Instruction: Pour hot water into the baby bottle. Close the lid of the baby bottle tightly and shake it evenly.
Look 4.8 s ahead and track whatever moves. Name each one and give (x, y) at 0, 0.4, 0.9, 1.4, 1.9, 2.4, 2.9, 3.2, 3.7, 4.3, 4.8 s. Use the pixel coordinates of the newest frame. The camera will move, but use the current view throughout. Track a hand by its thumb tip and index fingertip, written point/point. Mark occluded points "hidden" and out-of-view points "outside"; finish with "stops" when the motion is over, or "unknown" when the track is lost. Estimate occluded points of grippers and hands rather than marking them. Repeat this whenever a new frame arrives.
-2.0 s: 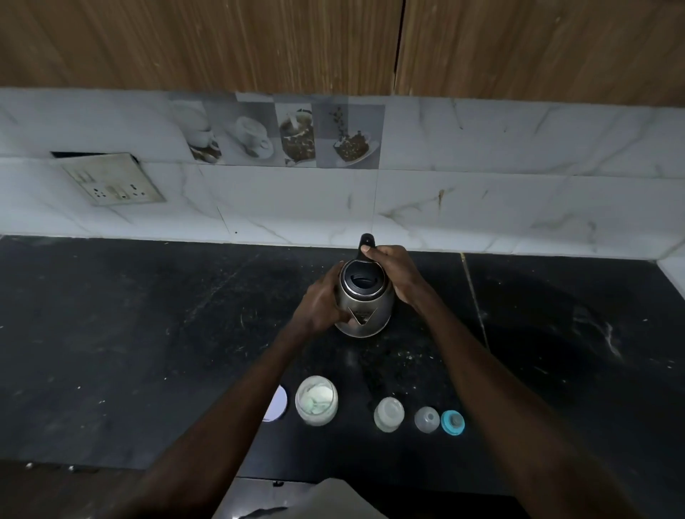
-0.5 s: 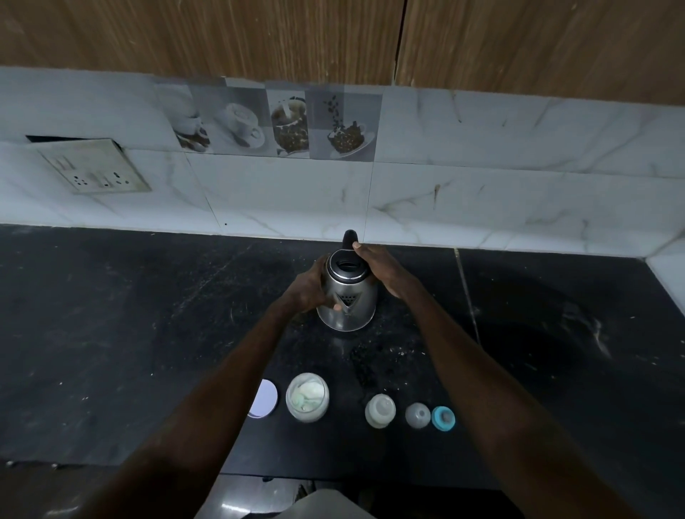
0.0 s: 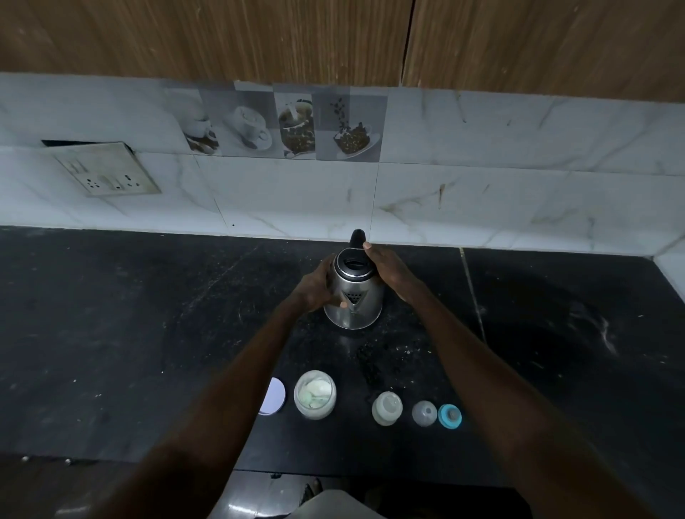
blue screw ring with nipple: (449, 416) (449, 416) (449, 416) (449, 417) (449, 417) (441, 400) (433, 381) (393, 405) (386, 407) stops
left hand: (347, 306)/(335, 256) (356, 388)/(367, 329) (392, 436)/(387, 376) (394, 425)/(383, 388) (392, 421)/(388, 395) stops
right hand: (363, 242)/(354, 259) (402, 350)/(401, 339) (430, 407)/(423, 381) (435, 436)/(419, 398) (462, 436)/(441, 402) (452, 419)/(442, 399) (434, 390)/(436, 371) (403, 418)/(392, 395) (392, 415)/(387, 399) (392, 419)/(386, 395) (392, 419)/(389, 392)

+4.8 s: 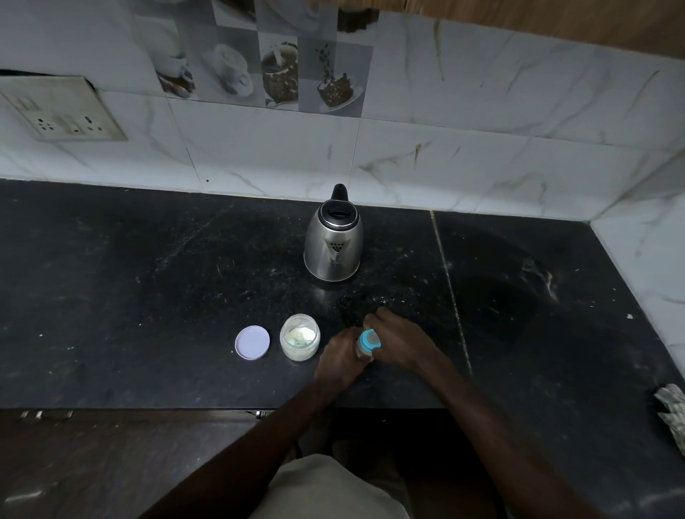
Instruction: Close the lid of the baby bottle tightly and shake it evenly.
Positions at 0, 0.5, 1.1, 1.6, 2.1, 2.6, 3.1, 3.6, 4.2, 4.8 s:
clear plastic bottle cap: hidden hidden hidden hidden hidden hidden hidden hidden (398, 352) (400, 331)
right hand: (373, 352)/(370, 329) (375, 351)/(366, 333) (369, 341)/(382, 325) (369, 353)/(366, 336) (372, 354)/(366, 336) (363, 349)/(377, 336) (364, 346)/(371, 330) (364, 344)/(373, 335) (404, 379)/(401, 333) (402, 338)/(405, 332)

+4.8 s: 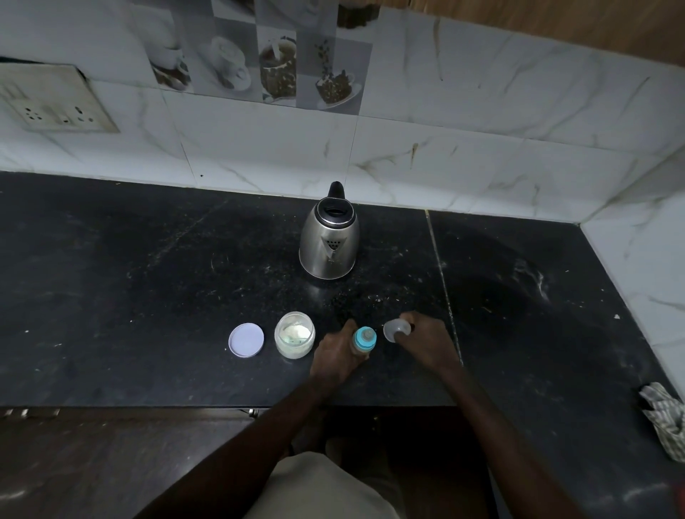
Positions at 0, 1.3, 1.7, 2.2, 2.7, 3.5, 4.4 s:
clear plastic bottle cap: (396, 330) (387, 317) (369, 337) (366, 335) (362, 337) (366, 335) (368, 334)
left hand: (372, 351)/(357, 334) (371, 351)/(357, 334) (371, 351)/(355, 332) (370, 349)/(354, 331) (371, 348)/(354, 333) (374, 351)/(354, 331) (362, 359)/(351, 319)
right hand: (398, 337)/(400, 331) (387, 326)/(385, 305) (371, 347)/(368, 336) (369, 342)/(368, 331) (372, 342)/(368, 328) (367, 353)/(371, 315) (369, 353)/(375, 311)

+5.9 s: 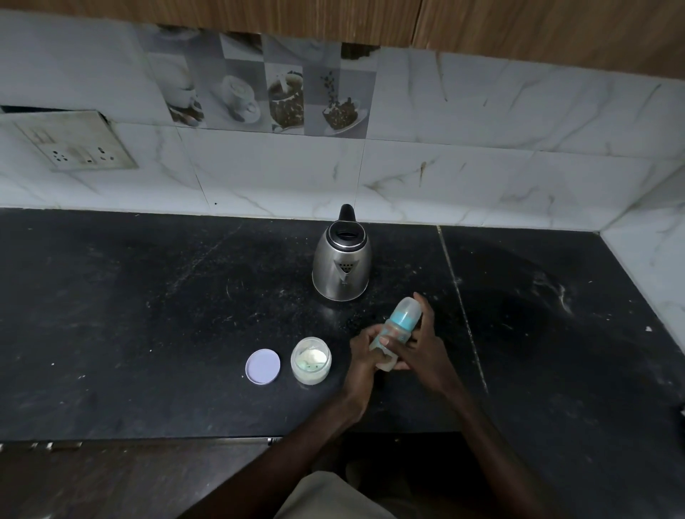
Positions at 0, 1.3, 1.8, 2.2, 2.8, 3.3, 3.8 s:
clear baby bottle: (387, 348) (374, 344) (375, 357) (373, 348) (377, 336) (402, 312) (368, 346)
blue screw ring with nipple: (400, 323) (387, 317) (385, 330) (390, 324) (395, 309) (436, 294) (385, 322)
clear plastic bottle cap: (408, 310) (394, 301) (396, 317) (398, 314) (405, 295) (454, 284) (396, 306)
left hand: (389, 354)/(387, 331) (366, 307)/(380, 312) (369, 330)/(378, 323) (367, 324)/(369, 315) (365, 321)/(372, 309) (327, 305)/(362, 302) (332, 303)/(368, 301)
right hand: (382, 342)/(413, 293) (379, 326)/(394, 286) (377, 343)/(386, 318) (369, 321)/(397, 325) (367, 344)/(408, 278) (392, 317)/(453, 277) (360, 342)/(394, 280)

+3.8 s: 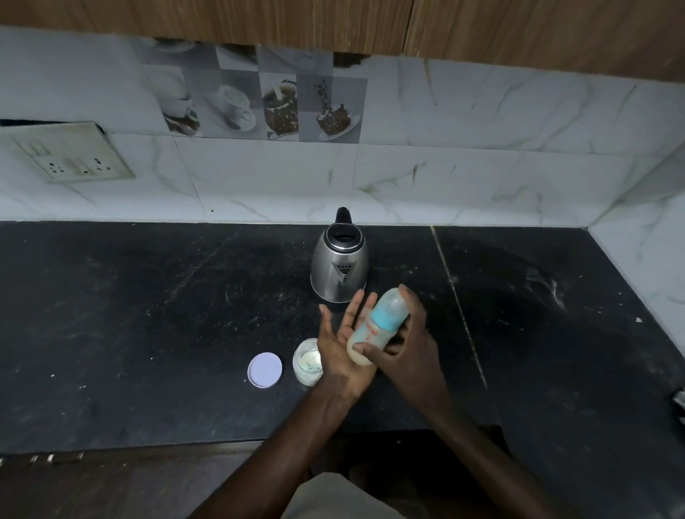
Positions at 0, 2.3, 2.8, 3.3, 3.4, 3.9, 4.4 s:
clear baby bottle: (369, 342) (375, 311) (415, 287) (400, 298) (369, 315) (383, 320) (370, 331)
blue screw ring with nipple: (385, 319) (398, 286) (458, 278) (440, 286) (403, 293) (419, 302) (395, 304)
clear plastic bottle cap: (395, 303) (413, 271) (478, 274) (460, 280) (421, 283) (439, 293) (408, 289)
right hand: (362, 338)/(393, 277) (372, 313)/(420, 253) (399, 302)/(463, 262) (393, 303)/(460, 270) (374, 306)/(435, 265) (388, 315)/(458, 276) (373, 318)/(435, 271)

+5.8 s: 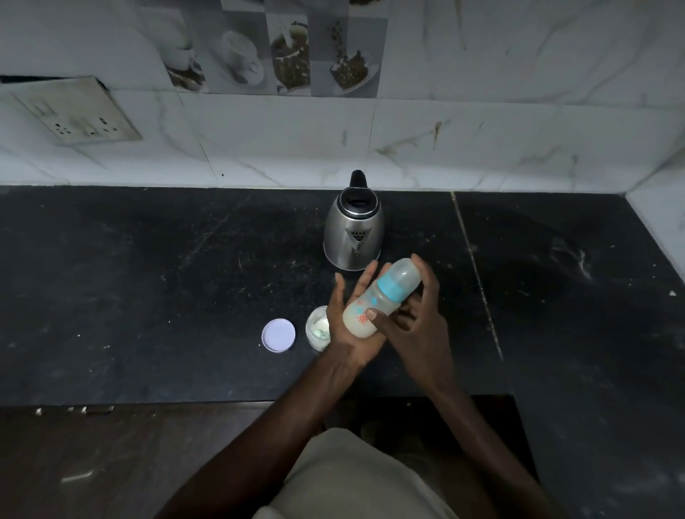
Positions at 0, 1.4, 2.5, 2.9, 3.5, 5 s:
clear baby bottle: (367, 312) (379, 309) (380, 294) (376, 306) (403, 269) (375, 308)
blue screw ring with nipple: (391, 289) (399, 278) (405, 262) (391, 284) (436, 245) (398, 286)
clear plastic bottle cap: (405, 274) (411, 262) (421, 243) (401, 267) (460, 226) (410, 271)
right hand: (368, 315)/(413, 257) (388, 315)/(416, 246) (376, 295)/(419, 221) (366, 319)/(403, 251) (408, 276)/(481, 211) (369, 316)/(416, 252)

